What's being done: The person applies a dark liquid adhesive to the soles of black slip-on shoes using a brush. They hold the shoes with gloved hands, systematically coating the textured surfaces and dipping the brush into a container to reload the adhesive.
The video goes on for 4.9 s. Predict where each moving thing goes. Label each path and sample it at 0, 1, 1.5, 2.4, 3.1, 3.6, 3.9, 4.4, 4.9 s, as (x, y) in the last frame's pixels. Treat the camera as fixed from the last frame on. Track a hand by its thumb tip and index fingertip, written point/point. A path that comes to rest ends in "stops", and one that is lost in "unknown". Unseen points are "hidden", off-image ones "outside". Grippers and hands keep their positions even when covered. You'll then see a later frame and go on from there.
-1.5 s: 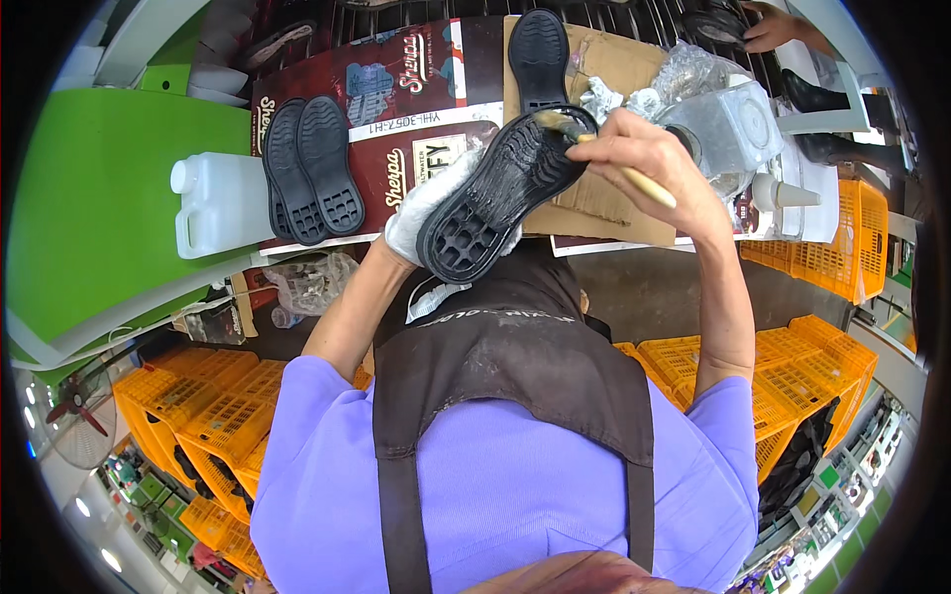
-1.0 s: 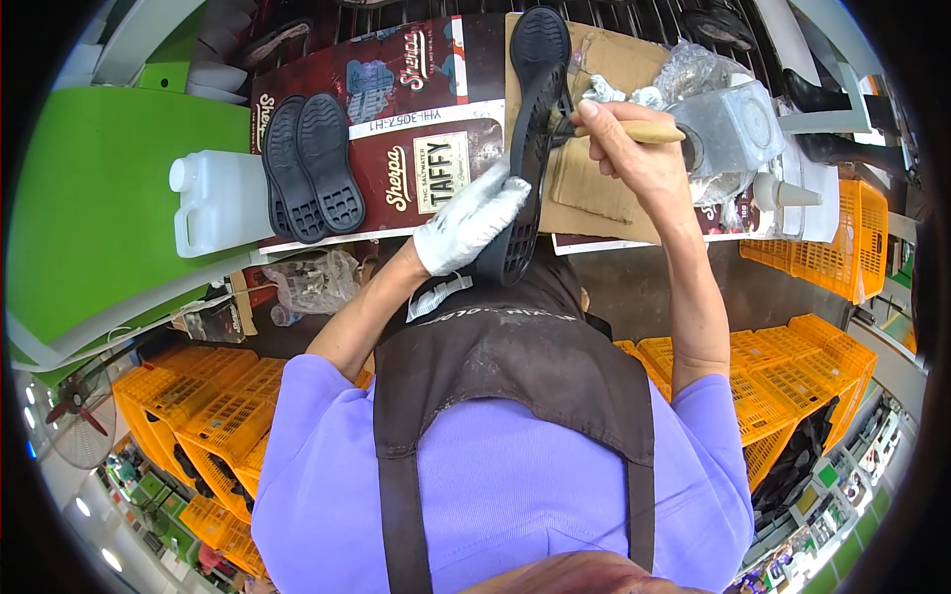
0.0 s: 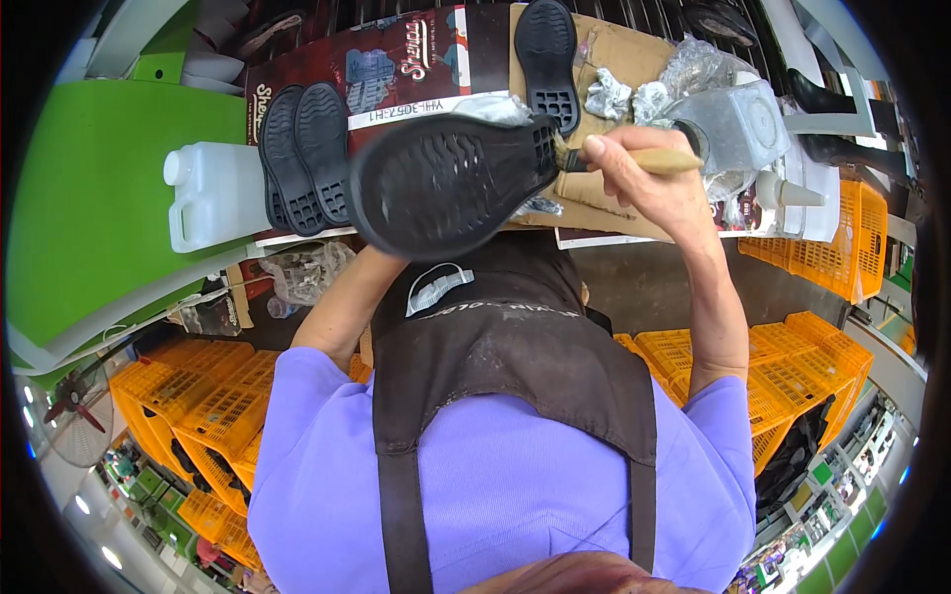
black rubber shoe sole: (464, 178) (479, 108) (522, 149) (525, 179) (523, 163) (512, 134) (505, 137) stops
wooden-handled paintbrush: (624, 159) (653, 169) (583, 181) (615, 157) (628, 156) (657, 175) (661, 176) stops
left hand: (502, 186)/(505, 140) (508, 147)/(506, 111) (460, 121)/(539, 133) (468, 133)/(546, 170) (472, 122)/(549, 145) (455, 115)/(524, 120) (445, 114)/(524, 116) (431, 118)/(525, 126) (428, 137)/(525, 156)
right hand: (588, 143)/(594, 164) (683, 145)/(640, 154) (583, 183)/(564, 176) (612, 172)/(595, 151) (603, 146)/(594, 141) (699, 164)/(653, 164) (703, 169)/(665, 167) unknown

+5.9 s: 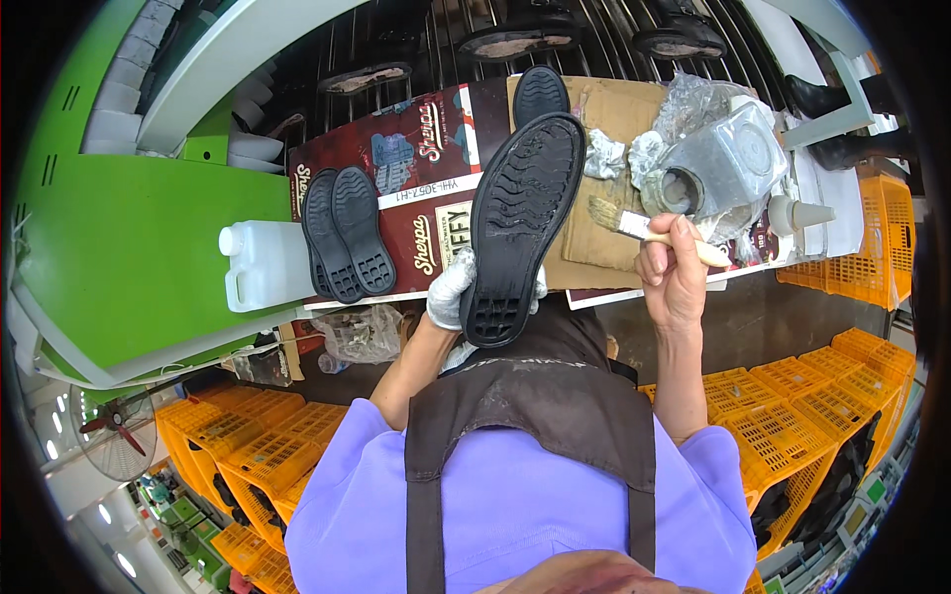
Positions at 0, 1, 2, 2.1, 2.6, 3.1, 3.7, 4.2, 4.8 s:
black rubber shoe sole: hidden (547, 212) outside outside outside hidden hidden hidden hidden
black rubber shoe sole: (361, 230) (361, 230) (361, 230) (361, 230) (358, 219) (386, 226) (386, 216) (485, 209) (512, 218)
wooden-handled paintbrush: hidden (687, 239) (661, 242) (653, 244) (634, 252) (704, 231) (695, 210) (717, 229) (725, 224)

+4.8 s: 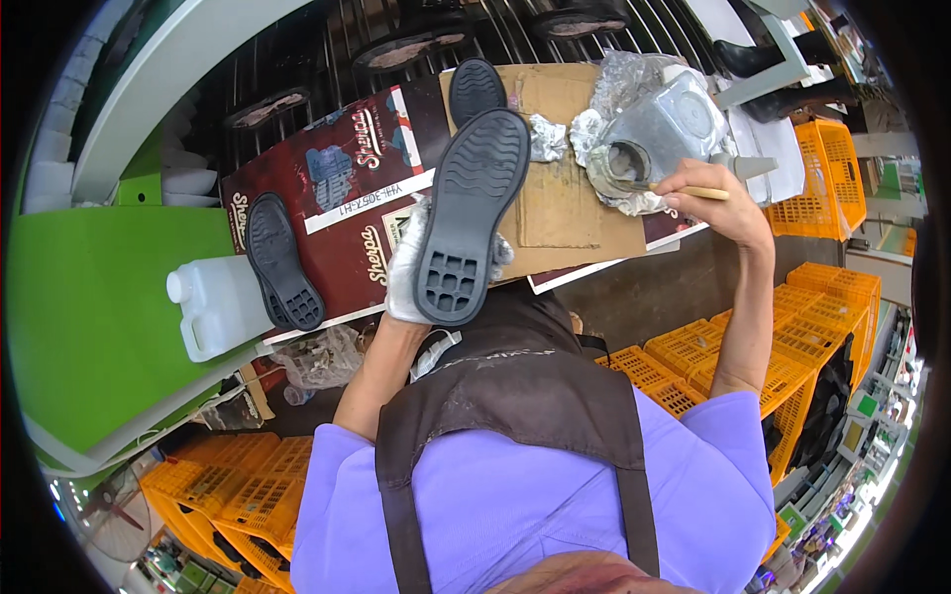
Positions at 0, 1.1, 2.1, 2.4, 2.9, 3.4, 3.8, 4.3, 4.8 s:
black rubber shoe sole: (470, 214) (447, 209) (465, 212) (472, 213) (493, 215) (504, 232) (516, 241) (509, 241) (484, 231)
wooden-handled paintbrush: (676, 189) (597, 218) (531, 246) (517, 254) (513, 261) (524, 247) (543, 191) (557, 173) (544, 219)
left hand: (414, 202)/(486, 205) (532, 216)/(480, 140) (503, 204)/(474, 153) (503, 216)/(488, 160) (513, 207)/(518, 174) (548, 279)/(550, 256) (543, 305)/(558, 262) (501, 271)/(518, 238) (431, 214)/(498, 215)
right hand: (672, 199)/(664, 194) (582, 252)/(594, 199) (509, 282)/(520, 224) (493, 292)/(503, 237) (491, 299)/(495, 253) (510, 267)/(505, 243) (539, 207)/(526, 192) (555, 174)/(538, 173) (536, 223)/(521, 214)

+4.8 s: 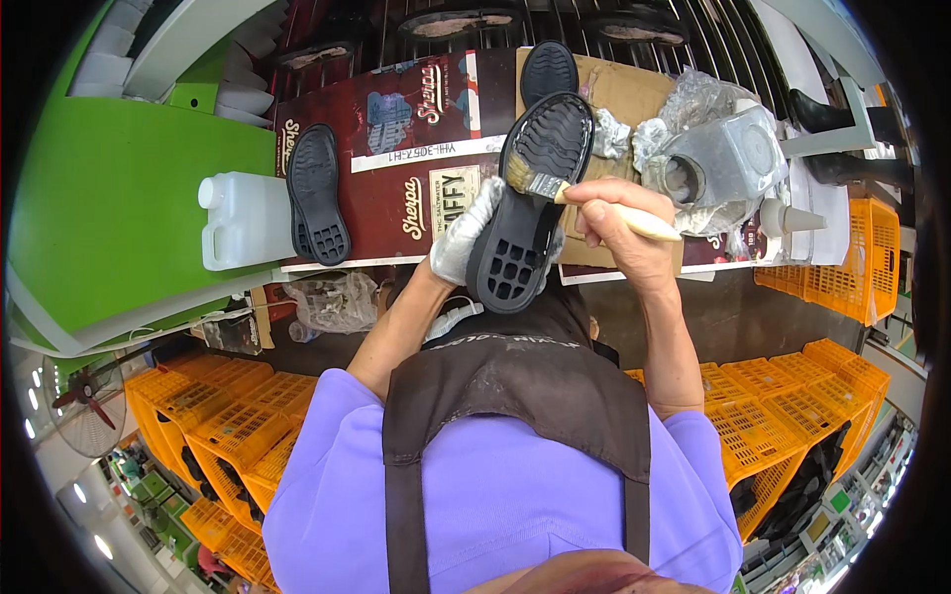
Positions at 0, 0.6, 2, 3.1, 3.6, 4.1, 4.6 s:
black rubber shoe sole: (529, 203) (513, 171) (537, 256) (475, 167) (514, 194) (529, 209) (552, 235)
wooden-handled paintbrush: (591, 205) (575, 237) (548, 256) (644, 228) (567, 236) (538, 232) (563, 197)
left hand: (480, 177)/(546, 195) (471, 145)/(532, 153) (529, 241)/(556, 248) (534, 203)/(547, 178) (567, 214)/(574, 170) (580, 256)/(562, 248) (569, 297)/(590, 264)
right hand: (583, 207)/(570, 195) (564, 245)/(549, 233) (567, 285)/(547, 271) (677, 292)/(639, 200) (551, 289)/(548, 210) (537, 266)/(509, 212) (543, 216)/(539, 200)

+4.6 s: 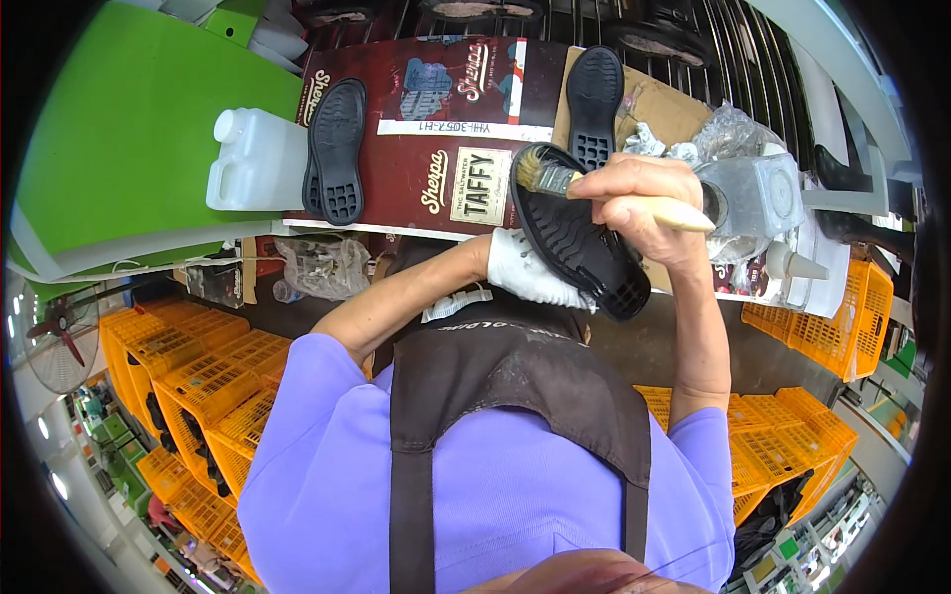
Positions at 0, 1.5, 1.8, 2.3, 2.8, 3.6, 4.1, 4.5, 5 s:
black rubber shoe sole: (578, 233) (537, 177) (546, 202) (541, 200) (556, 196) (530, 186) (520, 175) (528, 175) (526, 191)
wooden-handled paintbrush: (612, 196) (577, 250) (621, 192) (609, 208) (636, 182) (600, 223) (559, 241) (572, 218) (602, 178)
left hand: (585, 297)/(609, 269) (486, 145)/(550, 158) (501, 164)/(563, 199) (503, 165)/(560, 193) (543, 192)/(567, 191) (494, 169)/(540, 181) (472, 158)/(529, 170) (485, 155)/(537, 165) (491, 166)/(544, 187)
right hand: (591, 211)/(586, 195) (569, 267)/(558, 243) (618, 206)/(610, 188) (605, 224)/(597, 207) (621, 163)/(614, 175) (595, 218)/(580, 224) (549, 257)/(549, 238) (557, 230)/(553, 214) (587, 191)/(582, 174)

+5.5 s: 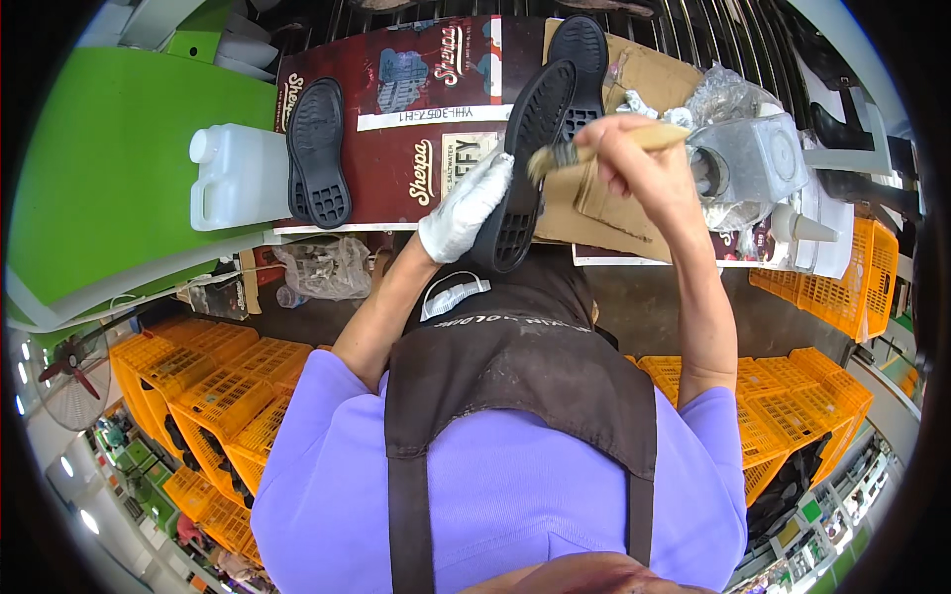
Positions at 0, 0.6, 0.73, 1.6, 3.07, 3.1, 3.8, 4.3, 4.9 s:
black rubber shoe sole: (526, 166) (521, 146) (516, 140) (485, 134) (511, 146) (515, 149) (521, 153) (529, 158) (545, 193)
wooden-handled paintbrush: (606, 147) (599, 200) (597, 223) (684, 171) (604, 148) (607, 147) (649, 173) (613, 195) (695, 106)
crumpled white rag: (636, 105) (636, 105) (636, 105) (636, 105) (553, 171) (555, 168) (582, 169) (560, 204) (634, 112)
left hand: (502, 163)/(535, 169) (507, 160)/(518, 122) (506, 154)/(524, 121) (418, 126)/(510, 129) (445, 148)/(519, 142) (446, 149)/(519, 142) (451, 150)/(527, 147) (465, 154)/(543, 157) (490, 170)/(558, 181)
right hand: (602, 131)/(584, 143) (574, 188)/(577, 198) (576, 207)/(580, 222) (697, 167)/(676, 147) (547, 171)/(563, 159) (549, 165)/(565, 154) (604, 184)/(614, 170) (552, 219)/(572, 207) (638, 99)/(658, 97)

